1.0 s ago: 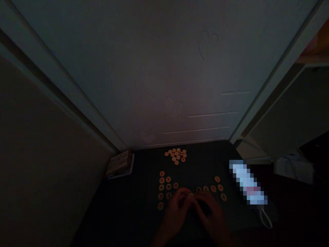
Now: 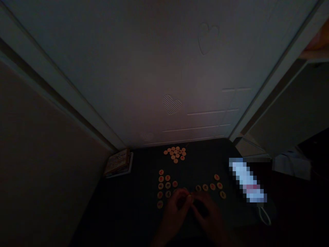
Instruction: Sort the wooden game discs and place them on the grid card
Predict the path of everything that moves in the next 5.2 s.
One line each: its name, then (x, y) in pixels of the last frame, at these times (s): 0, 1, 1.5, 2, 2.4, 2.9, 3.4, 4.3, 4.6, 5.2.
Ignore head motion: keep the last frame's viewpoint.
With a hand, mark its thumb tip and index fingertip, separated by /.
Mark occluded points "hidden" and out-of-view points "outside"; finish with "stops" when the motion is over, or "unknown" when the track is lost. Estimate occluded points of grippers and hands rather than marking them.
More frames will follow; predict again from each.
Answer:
wooden game disc: (191, 196) (194, 203) (200, 202) (204, 199) (216, 176) (213, 169) stops
left hand: (192, 197)/(191, 196) (194, 202)/(194, 201) (201, 203)/(201, 201) (195, 213)/(197, 205) (150, 185)/(151, 182) (147, 185)/(148, 181) (146, 185)/(148, 181) (146, 183)/(147, 179) (162, 170)/(163, 167) (184, 160)/(185, 159)
right hand: (194, 207)/(191, 198) (197, 210)/(194, 203) (203, 209)/(201, 202) (206, 201)/(204, 197) (219, 175)/(216, 171) (215, 169)/(214, 168) (215, 169)/(214, 168) (217, 170)/(217, 169) (213, 173)/(212, 170) (210, 185)/(206, 182)

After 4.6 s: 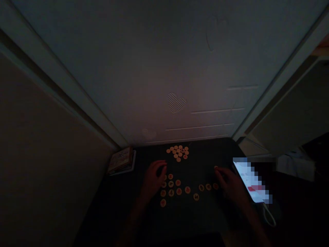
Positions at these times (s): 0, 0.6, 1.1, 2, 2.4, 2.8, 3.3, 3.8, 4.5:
wooden game disc: (185, 156) (186, 156) (190, 163) (201, 193) (200, 192) (199, 193) (199, 194) (204, 175) (214, 176)
left hand: (165, 168)/(166, 165) (187, 159)/(188, 158) (190, 166)/(192, 165) (204, 196)/(209, 194) (200, 193)/(203, 189) (200, 194)/(200, 191) (200, 194)/(201, 193) (205, 176)/(204, 175) (215, 177)/(216, 175)
right hand: (217, 173)/(215, 170) (213, 184)/(210, 181) (221, 186)/(217, 184) (202, 195)/(202, 187) (202, 193)/(201, 190) (201, 193)/(199, 191) (207, 194)/(205, 193) (230, 198)/(228, 195) (231, 194)/(228, 191)

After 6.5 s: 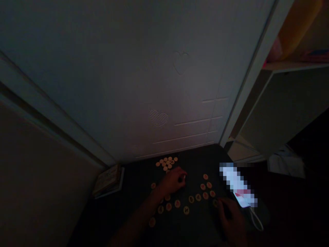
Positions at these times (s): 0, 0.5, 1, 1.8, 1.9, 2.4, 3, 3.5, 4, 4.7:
wooden game disc: (184, 177) (188, 189) (186, 197) (185, 195) (186, 193) (195, 185) (197, 187) stops
left hand: (183, 181)/(188, 175) (189, 188)/(192, 186) (185, 196)/(187, 197) (188, 197)/(186, 192) (188, 195)/(187, 191) (197, 187)/(197, 184) (197, 188)/(197, 186) (179, 178)/(179, 178) (141, 186)/(143, 185) (142, 191)/(143, 189)
right hand: (220, 204)/(219, 202) (198, 203)/(196, 197) (189, 206)/(187, 199) (195, 201)/(194, 195) (199, 200)/(197, 195) (210, 208)/(208, 204) (211, 206)/(208, 202) (203, 196)/(201, 192) (170, 181)/(166, 176) (168, 181)/(164, 179)

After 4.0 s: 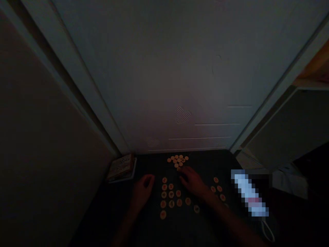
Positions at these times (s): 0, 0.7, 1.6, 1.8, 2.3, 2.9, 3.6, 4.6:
wooden game disc: (179, 169) (179, 170) (192, 200) (190, 202) (187, 202) (188, 206) (197, 185) (210, 179)
left hand: (154, 177)/(155, 177) (153, 183)/(154, 182) (188, 203)/(188, 199) (189, 203)/(188, 199) (188, 204)/(188, 203) (188, 207)/(188, 205) (199, 186)/(198, 185) (211, 180)/(210, 179)
right hand: (181, 178)/(178, 172) (180, 177)/(176, 174) (195, 202)/(190, 199) (194, 203)/(188, 201) (191, 206)/(187, 202) (193, 212)/(189, 209) (217, 215)/(213, 214) (218, 213)/(213, 215)

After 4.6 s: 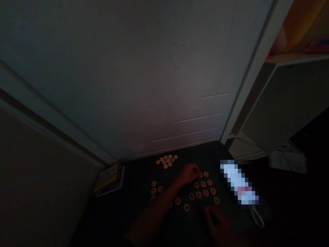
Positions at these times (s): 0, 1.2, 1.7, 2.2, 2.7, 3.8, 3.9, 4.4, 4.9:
wooden game disc: (166, 166) (166, 167) (168, 170) (177, 186) (180, 194) (204, 165) (204, 166) stops
left hand: (201, 176)/(201, 175) (167, 172)/(168, 169) (170, 175)/(172, 169) (172, 187)/(177, 185) (180, 197)/(183, 191) (134, 196)/(137, 191) (131, 198)/(134, 195) (134, 200)/(136, 197) (133, 200)/(135, 197)
right hand: (206, 210)/(203, 212) (205, 212)/(204, 212) (205, 214)/(203, 213) (185, 202)/(183, 196) (181, 199)/(181, 194) (204, 165)/(204, 162) (204, 165)/(204, 164) (205, 166)/(205, 165) (208, 168)/(207, 165)

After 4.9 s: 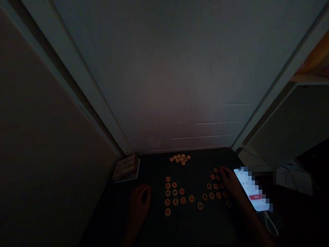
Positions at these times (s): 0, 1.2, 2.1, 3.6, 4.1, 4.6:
wooden game disc: (189, 157) hidden (197, 163) (214, 196) (215, 209) (209, 207)
wooden game disc: (172, 159) hidden (177, 161) (158, 177) stops
bunch of wooden game discs: (181, 159) (185, 155) (188, 164) stops
left hand: (150, 190)/(150, 188) (192, 165)/(192, 156) (178, 167)/(180, 160) (159, 177)/(160, 174) (157, 177)/(157, 175) (157, 177)/(156, 175)
right hand: (221, 171)/(219, 168) (225, 178)/(222, 175) (199, 166)/(195, 162) (215, 194)/(212, 190) (216, 210)/(213, 206) (209, 206)/(209, 208)

